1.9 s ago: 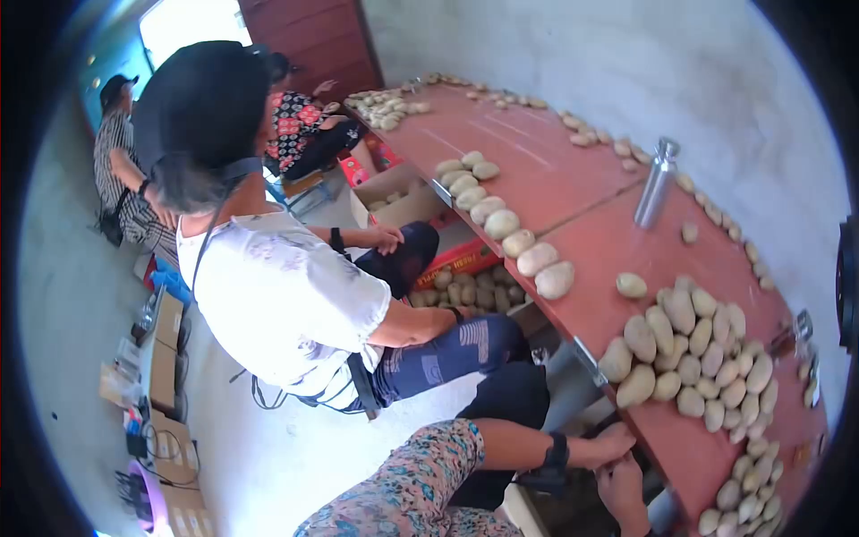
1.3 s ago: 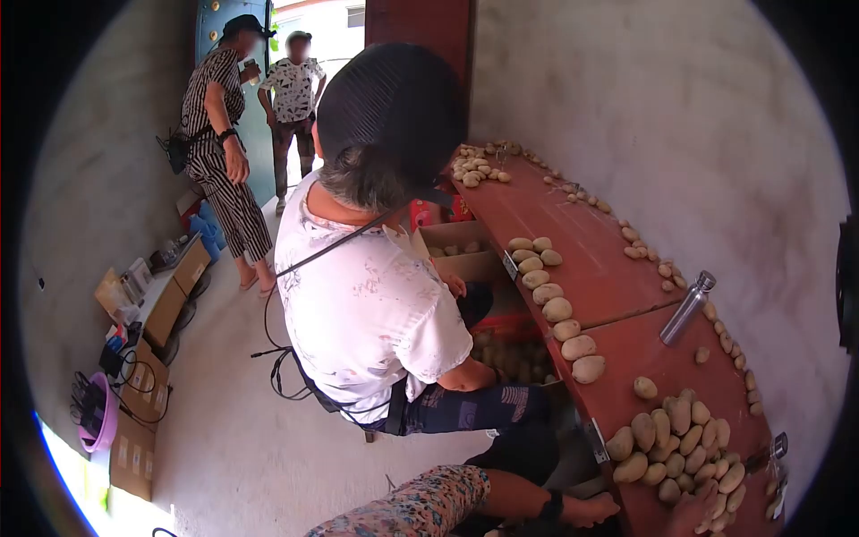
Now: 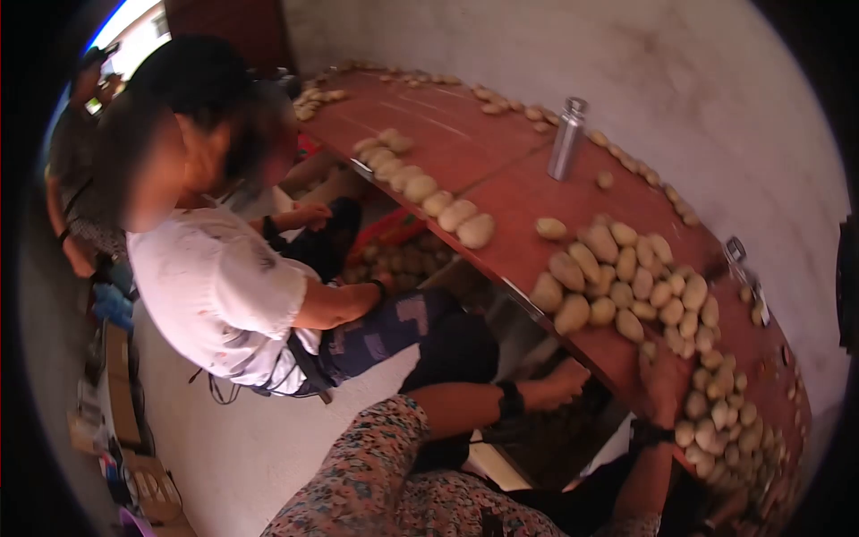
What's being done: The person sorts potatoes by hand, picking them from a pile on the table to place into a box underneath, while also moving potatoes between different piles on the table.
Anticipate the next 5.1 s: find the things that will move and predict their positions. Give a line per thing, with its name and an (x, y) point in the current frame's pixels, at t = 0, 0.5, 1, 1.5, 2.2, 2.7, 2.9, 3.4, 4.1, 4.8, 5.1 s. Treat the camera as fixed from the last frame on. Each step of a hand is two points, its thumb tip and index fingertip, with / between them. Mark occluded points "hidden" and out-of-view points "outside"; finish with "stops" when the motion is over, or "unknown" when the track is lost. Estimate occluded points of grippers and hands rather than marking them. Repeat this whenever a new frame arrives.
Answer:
small yellowish potato: (650, 352) (582, 412) hidden hidden hidden hidden hidden hidden hidden hidden hidden
pale oval potato: hidden (688, 344) (688, 344) hidden hidden (690, 355) (667, 370) (647, 373) (607, 372) hidden hidden
tan oval potato: hidden (705, 339) (705, 339) (705, 339) (705, 339) (705, 339) (705, 339) (700, 350) (654, 380) hidden hidden
left hand: (588, 373)/(588, 376) (575, 364)/(570, 363) (581, 370)/(577, 367) (587, 382)/(585, 380) (589, 380)/(586, 382) (594, 387)/(591, 384) (599, 389)/(595, 388) (603, 395)/(599, 394) (612, 359)/(614, 379) (574, 380)/(567, 371) (578, 391)/(572, 382)
right hand: (644, 353)/(655, 338) (583, 415)/(583, 400) (588, 394)/(592, 381) (695, 336)/(713, 327) (701, 331)/(713, 306) (699, 352)/(714, 335) (680, 359)/(696, 347) (682, 365)/(705, 353) (634, 399)/(635, 381) (596, 417)/(597, 402) (586, 428)/(586, 413)

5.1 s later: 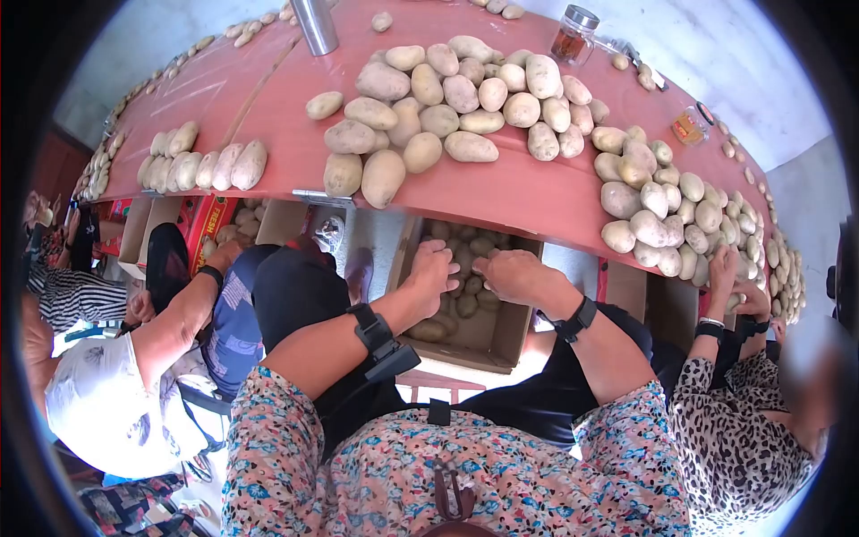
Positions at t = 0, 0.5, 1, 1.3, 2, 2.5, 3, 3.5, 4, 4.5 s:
yellow oval potato: (556, 113) (556, 113) (541, 151) (528, 180) (489, 269) hidden hidden hidden hidden hidden
pale speckled potato: (570, 141) (570, 141) (570, 141) (570, 141) (570, 141) (570, 141) (570, 141) (569, 138) (518, 201) hidden
left hand: (450, 254)/(443, 244) (471, 263)/(471, 256) (487, 264)/(486, 263) (479, 261)/(478, 258) (435, 234)/(433, 230) (449, 239)/(446, 235) (458, 248)/(456, 241) (434, 228)/(433, 224) (443, 230)/(440, 227) (447, 236)/(444, 231)
right hand: (490, 285)/(482, 268) (539, 169)/(540, 153) (537, 117)/(552, 86) (549, 122)/(558, 92) (497, 272)/(483, 254) (479, 289)/(477, 275) (571, 143)/(578, 121) (571, 142)/(566, 126) (535, 191)/(513, 180) (478, 259)/(481, 252)

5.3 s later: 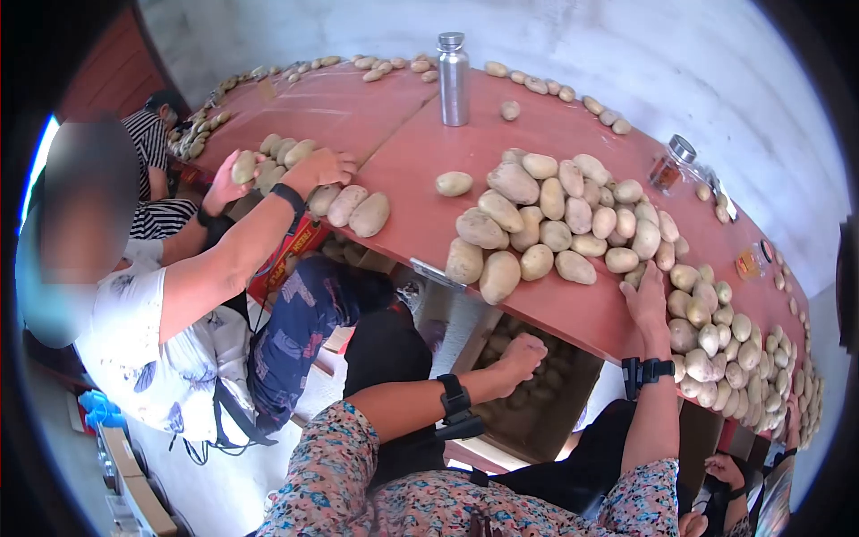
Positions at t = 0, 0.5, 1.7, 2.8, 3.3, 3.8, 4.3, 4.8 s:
speckled oval potato: (635, 275) (648, 287) (629, 273) (629, 273) (563, 350) hidden hidden hidden
round beige potato: (621, 259) (621, 259) (621, 259) (636, 278) (594, 341) hidden hidden hidden
left hand: (544, 348)/(544, 350) (537, 342)/(535, 338) (540, 341)/(537, 336) (556, 359)/(552, 356) (555, 329)/(573, 343) (522, 333)/(518, 327) (538, 357)/(542, 348) (540, 355)/(540, 356)
right hand: (628, 286)/(653, 260) (643, 291)/(653, 279) (630, 288)/(637, 275) (629, 281)/(645, 272) (594, 329)/(590, 328) (575, 354)/(567, 356) (540, 380)/(534, 371) (649, 270)/(660, 241)

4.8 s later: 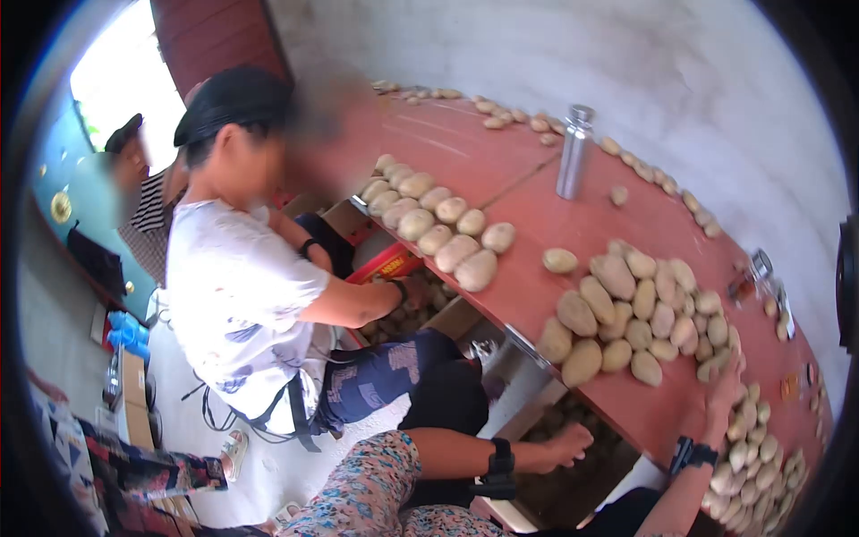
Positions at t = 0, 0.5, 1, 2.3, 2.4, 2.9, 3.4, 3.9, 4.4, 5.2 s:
long pale potato: (718, 365) (705, 386) (691, 409) hidden hidden hidden hidden hidden hidden hidden
small tan potato: (708, 352) (708, 352) (708, 352) (708, 352) (708, 352) (708, 352) (702, 348) (698, 360) (684, 370) (680, 382)
left hand: (592, 440)/(590, 441) (601, 447)/(598, 450) (564, 435)/(561, 438) (597, 478)/(596, 476) (600, 481)/(596, 480) (599, 479)/(594, 477) (597, 474)/(596, 469) (597, 472)/(593, 466) (598, 473)/(595, 467) (560, 499)/(564, 493)
right hand: (707, 382)/(723, 357) (707, 379)/(717, 367) (707, 404)/(703, 392) (734, 389)/(741, 381) (734, 377)/(746, 367) (718, 345)/(733, 329) (711, 347)/(730, 329) (716, 363)/(732, 348) (675, 393)/(698, 352) (673, 401)/(690, 366)

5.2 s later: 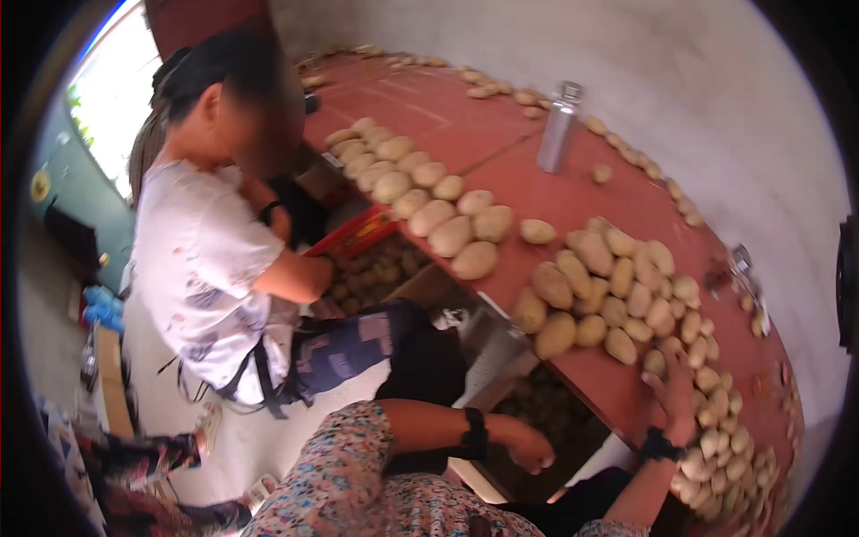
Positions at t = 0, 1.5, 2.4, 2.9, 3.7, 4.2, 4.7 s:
small tan potato: (655, 362) (573, 443) hidden hidden hidden hidden hidden
left hand: (533, 472)/(537, 467) (570, 398)/(565, 396) (580, 402)/(574, 400) (572, 392)/(569, 388) (547, 395)/(546, 382) (566, 407)/(563, 398) (569, 410)/(566, 403)
right hand: (647, 381)/(665, 348) (581, 423)/(573, 430) (641, 384)/(640, 369) (650, 365)/(662, 351) (573, 413)/(559, 415) (654, 341)/(667, 326) (650, 327)/(670, 312)

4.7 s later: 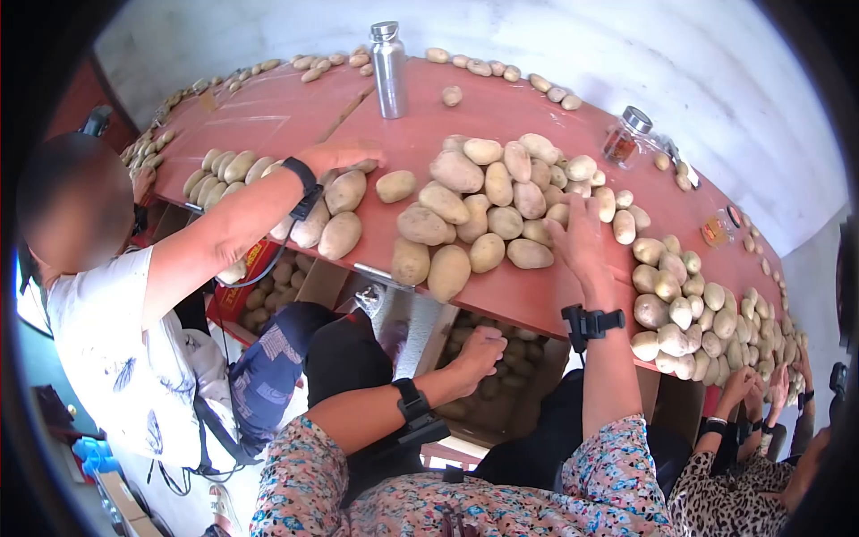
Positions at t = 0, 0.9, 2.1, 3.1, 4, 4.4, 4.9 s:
oblong yellow potato: (540, 232) (494, 332) hidden hidden hidden hidden hidden
bunch of small potatoes: (620, 215) (620, 215) (621, 216) (602, 218) (596, 242) (572, 275) (582, 296)
left hand: (503, 342)/(500, 335) (478, 315)/(472, 309) (506, 338)/(510, 340) (521, 351)/(520, 353) (525, 357)/(523, 355) (520, 333)/(522, 341) (535, 326)/(540, 339)
right hand: (551, 222)/(568, 197) (512, 336)/(499, 348) (629, 188)/(639, 181) (592, 205)/(599, 204) (587, 231)/(600, 224) (558, 269)/(575, 260) (623, 290)/(618, 276)

